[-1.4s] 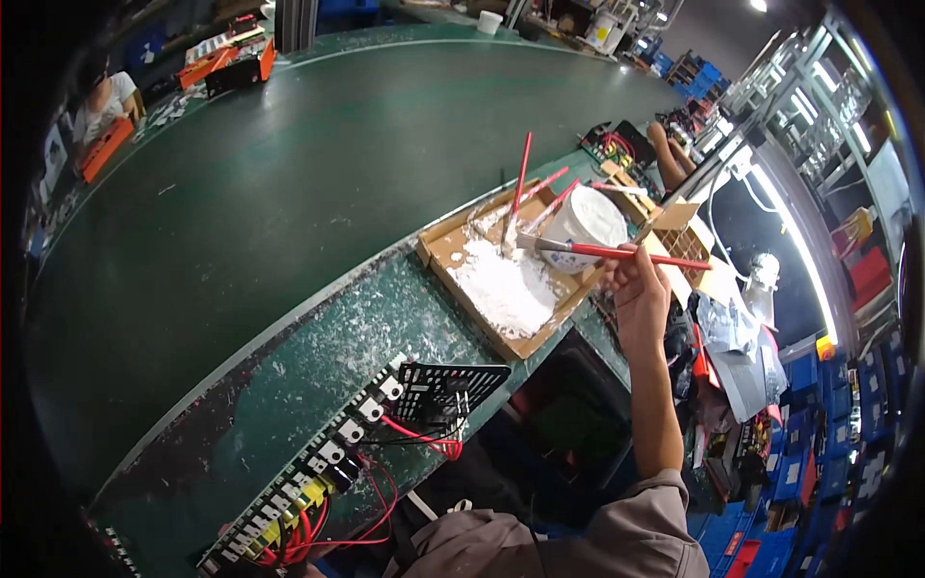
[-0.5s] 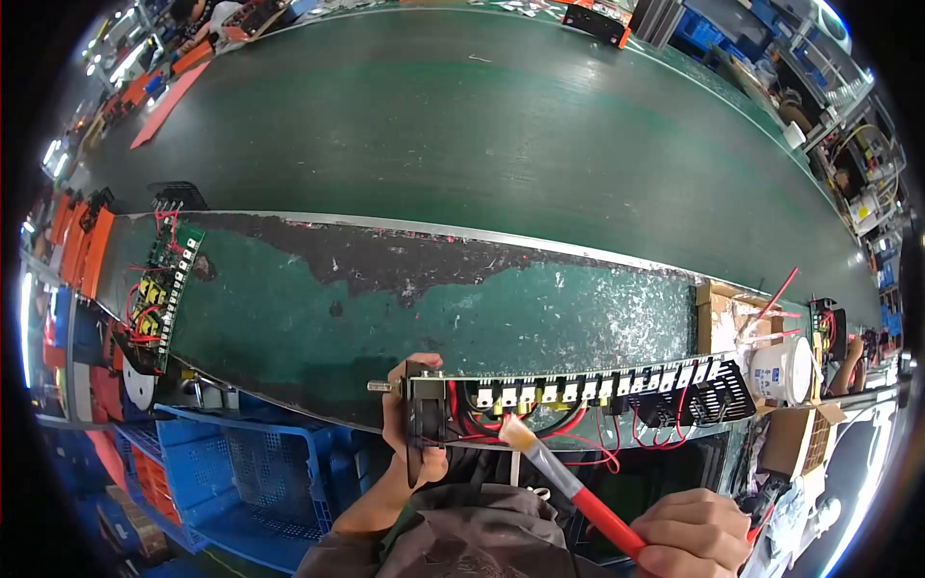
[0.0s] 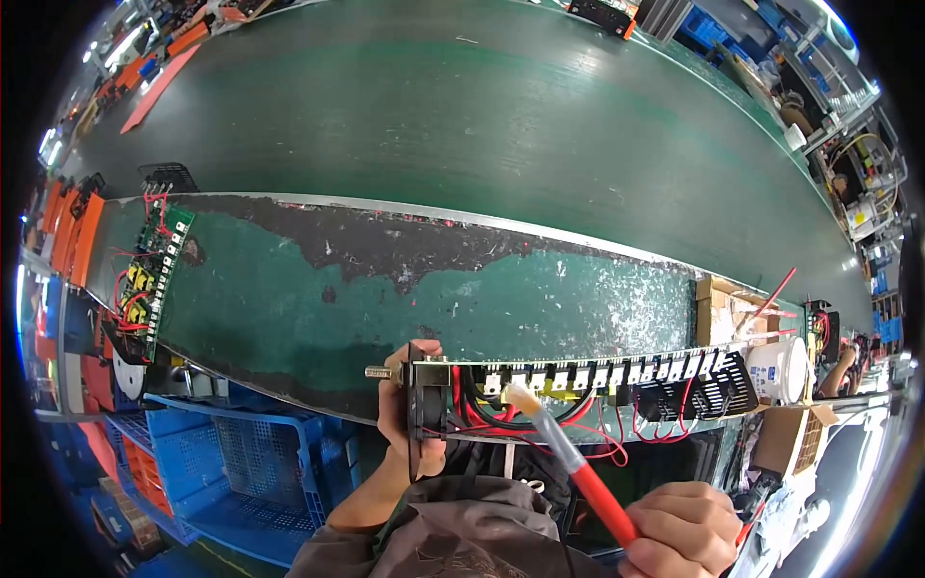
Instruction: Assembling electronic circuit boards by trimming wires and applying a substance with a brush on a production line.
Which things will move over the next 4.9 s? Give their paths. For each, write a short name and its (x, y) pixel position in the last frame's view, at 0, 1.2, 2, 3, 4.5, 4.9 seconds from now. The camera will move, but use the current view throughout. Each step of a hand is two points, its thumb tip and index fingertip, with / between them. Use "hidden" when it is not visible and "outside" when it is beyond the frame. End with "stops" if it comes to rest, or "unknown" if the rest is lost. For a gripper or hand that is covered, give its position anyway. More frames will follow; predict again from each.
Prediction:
red-handled paintbrush: (601, 499) (643, 480) (695, 480) (714, 462) (737, 442) (745, 437)
green circuit board with black end panels: (571, 390) (568, 395) (562, 400) (553, 405) (531, 385) (524, 378)
left hand: (448, 439)/(418, 355) (431, 440)/(405, 351) (428, 438)/(392, 345) (394, 439)/(384, 352) (363, 419)/(361, 364) (345, 426)/(352, 373)
right hand: (606, 563)/(636, 540) (638, 549)/(670, 512) (698, 529)/(725, 500) (716, 497)/(724, 468) (744, 471)/(745, 444) (760, 462)/(758, 438)

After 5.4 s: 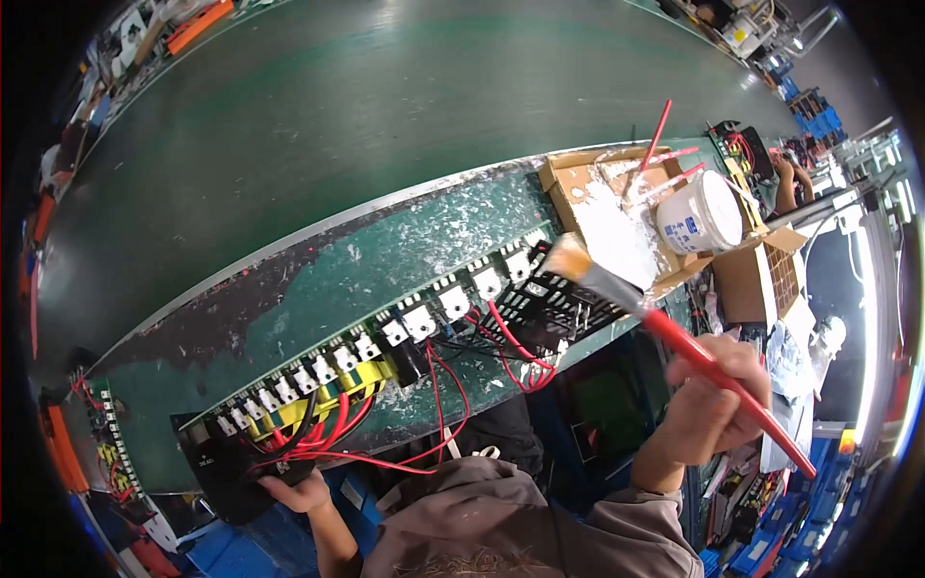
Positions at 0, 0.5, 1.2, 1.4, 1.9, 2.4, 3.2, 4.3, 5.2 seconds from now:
red-handled paintbrush: (694, 354) (375, 544) (391, 511) (395, 538) (477, 487) (601, 429) (716, 382) (670, 402) (685, 375)
green circuit board with black end panels: (387, 358) (442, 350) (388, 378) (404, 375) (395, 381) (425, 373) (402, 370) (399, 361) (408, 350)
left hand: (271, 482)/(244, 448) (315, 453)/(293, 415) (289, 478)/(265, 412) (295, 476)/(268, 406) (293, 476)/(259, 409) (293, 478)/(267, 417) (272, 480)/(252, 435) (273, 489)/(257, 439) (290, 472)/(270, 426)
right hand: (727, 398)/(720, 350) outside/(412, 572) (426, 560)/(413, 525) outside (481, 528)/(500, 485) (587, 444)/(603, 408) (680, 393)/(700, 357) (647, 409)/(656, 377) (715, 407)/(703, 361)

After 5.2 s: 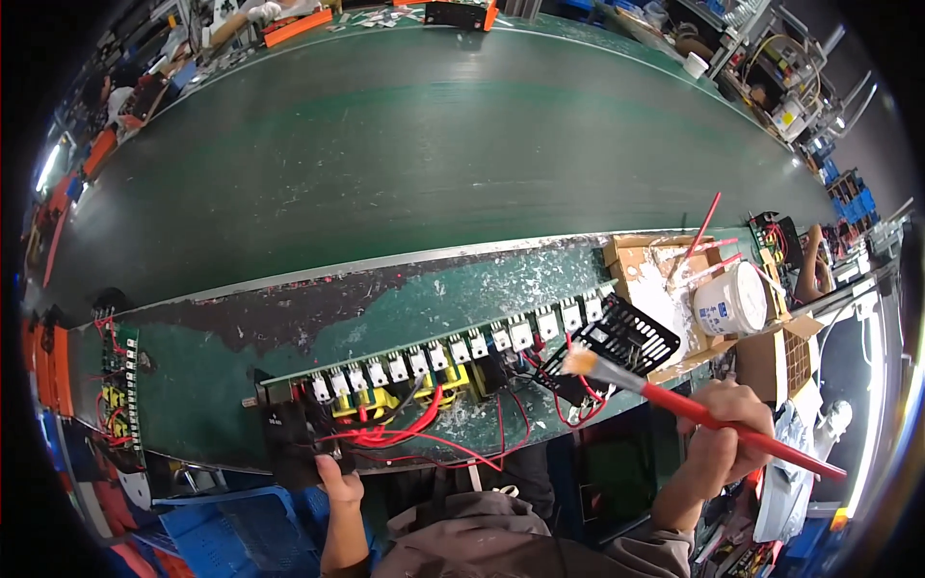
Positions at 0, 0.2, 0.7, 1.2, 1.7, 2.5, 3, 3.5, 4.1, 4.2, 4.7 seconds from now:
red-handled paintbrush: (702, 413) (743, 410) (718, 400) (631, 318) (601, 302) (586, 283) (607, 301) (612, 310) (634, 310) (638, 309) (660, 326)
green circuit board with black end panels: (462, 379) (457, 352) (420, 329) (336, 349) (318, 362) (246, 363) (209, 374) stops
green circuit board with black end panels: (118, 393) (118, 393) (118, 393) (118, 393) (118, 393) (118, 393) (137, 383) (130, 374) (112, 381) (101, 389) (136, 431)
left hand: (320, 468)/(311, 422) (301, 442)/(299, 397) (290, 369)/(307, 362) (270, 418)/(277, 412) (274, 439)/(276, 425) (228, 442)/(233, 424) (126, 465)/(147, 453) (97, 448)/(119, 440) (78, 447)/(91, 444) (71, 451)/(81, 449) (118, 510)/(127, 490)
right hand: (723, 437)/(716, 405) (760, 443)/(757, 412) (745, 417)/(741, 412) (653, 324)/(650, 324) (636, 311)/(632, 309) (634, 290)/(622, 290) (637, 300)/(633, 294) (639, 305)/(632, 299) (642, 301)/(630, 301) (645, 300)/(633, 301) (669, 319)/(660, 314)

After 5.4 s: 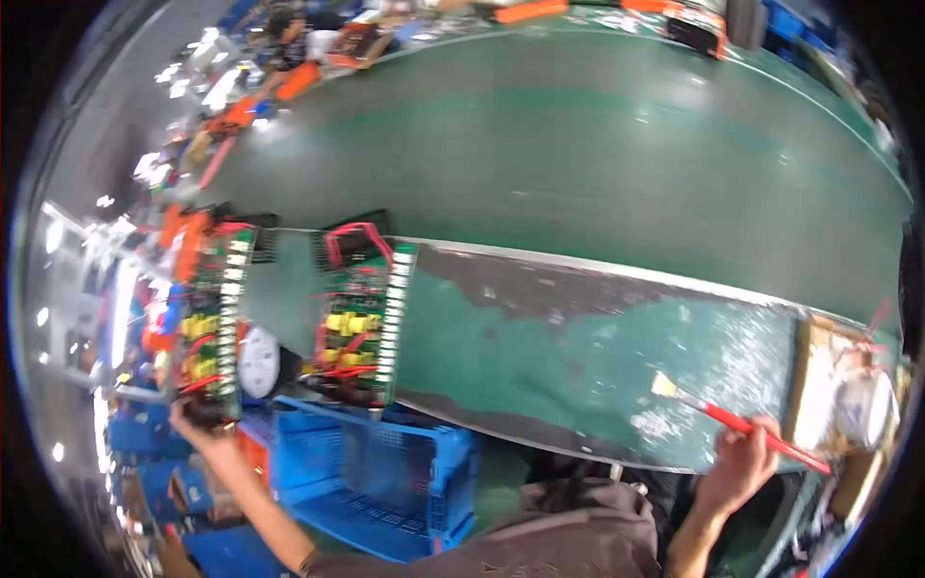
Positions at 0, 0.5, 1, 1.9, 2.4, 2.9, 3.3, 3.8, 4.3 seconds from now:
red-handled paintbrush: (744, 428) (785, 508) (761, 536) (818, 508) (847, 467) (842, 464) (849, 467) (845, 451) (846, 468)
green circuit board with black end panels: (217, 321) (475, 255) (565, 319) (529, 326) (598, 337) (608, 342) (606, 340) (604, 335) (620, 343)
left hand: (190, 393)/(189, 375) (314, 342)/(342, 321) (495, 323)/(515, 313) (469, 321)/(456, 295) (542, 361)/(548, 333) (566, 385)/(548, 337) (551, 367)/(557, 340) (536, 351)/(539, 327) (551, 360)/(553, 328)
right hand: (763, 427)/(754, 420) (793, 512)/(790, 498) (769, 546)/(770, 532) (820, 485)/(822, 481) (831, 444)/(831, 448) (830, 444)/(824, 448) (841, 448)/(837, 447) (835, 438)/(830, 440) (857, 465)/(843, 467)

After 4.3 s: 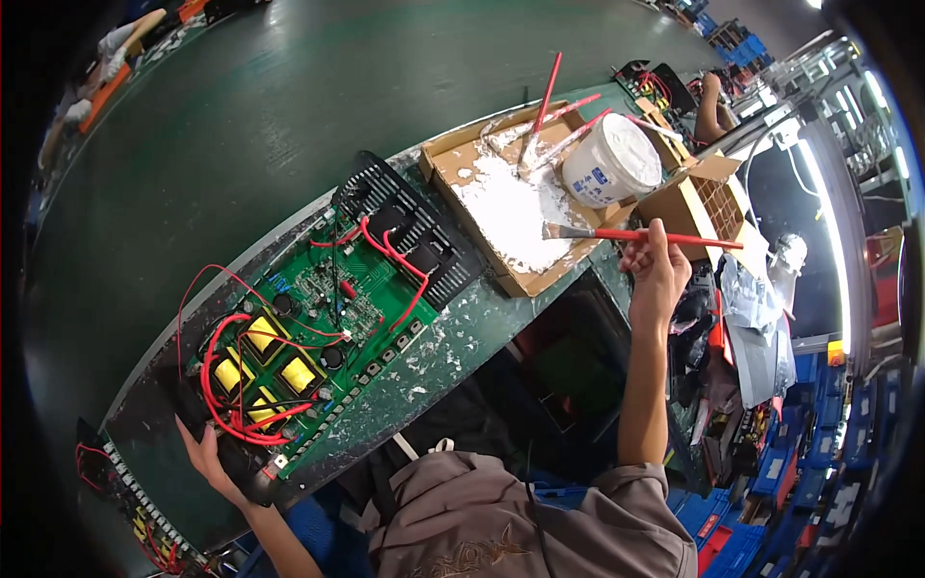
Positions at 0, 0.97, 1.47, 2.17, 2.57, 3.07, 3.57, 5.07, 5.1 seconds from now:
red-handled paintbrush: (646, 237) (591, 331) (577, 349) (554, 376) (534, 448) (481, 483) (482, 473) (422, 486) (421, 485)
green circuit board with black end panels: (311, 329) (315, 316) (251, 273) (306, 349) (304, 354) (308, 372) (310, 358) (299, 398) (300, 397)
left hand: (212, 437)/(190, 410) (228, 475)/(204, 435) (156, 411)/(146, 413) (228, 435)/(200, 404) (281, 440)/(263, 411) (306, 437)/(272, 405) (312, 428)/(274, 404) (254, 452)/(232, 402) (253, 451)/(231, 402)
right hand: (660, 224)/(639, 239) (574, 317)/(571, 300) (547, 302)/(545, 284) (539, 373)/(537, 350) (545, 473)/(550, 438) (477, 488)/(476, 472) (481, 483)/(482, 462) (422, 491)/(411, 483) (420, 489)/(408, 482)

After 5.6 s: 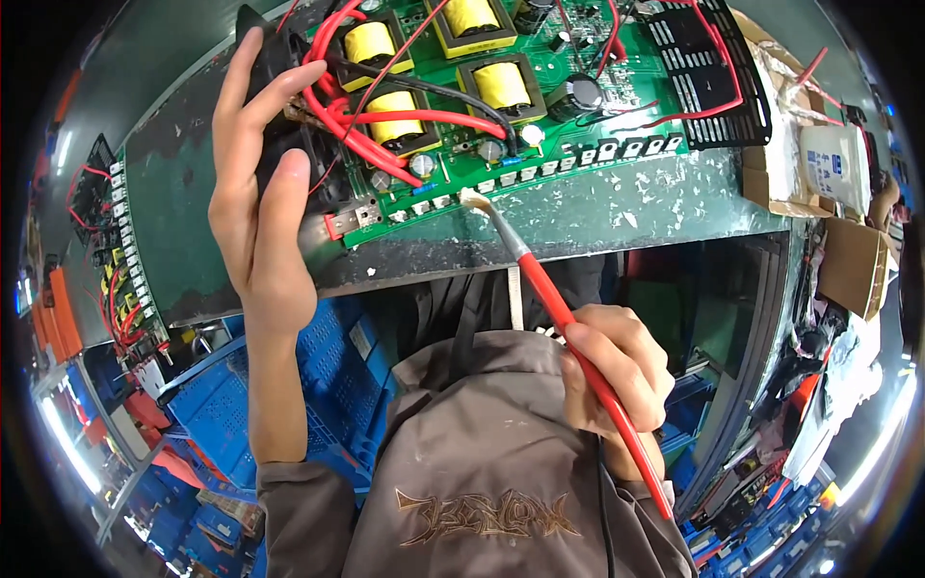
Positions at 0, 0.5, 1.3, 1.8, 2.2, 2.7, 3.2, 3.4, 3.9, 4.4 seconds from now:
red-handled paintbrush: (578, 347) (618, 348) (656, 322) (666, 316) (663, 308) (690, 306) (709, 290) (715, 286) (737, 281) (763, 277)
green circuit board with black end panels: (506, 94) (522, 84) (524, 89) (530, 88) (521, 89) (513, 96) stops
left hand: (298, 163)/(308, 62) (287, 161)/(290, 65) (268, 171)/(239, 94) (267, 182)/(257, 89) (243, 178)/(252, 88) (244, 177)/(233, 95) (248, 175)/(229, 100) (239, 185)/(231, 103) (238, 190)/(243, 104) (235, 180)/(228, 106)
right hand: (554, 351)/(577, 326) (590, 354)/(613, 337) (641, 332)/(658, 304) (655, 333)/(670, 301) (647, 309)/(655, 290) (675, 318)/(685, 290) (701, 301)/(709, 274) (711, 303)/(719, 271) (724, 289)/(734, 263) (756, 289)/(757, 261)

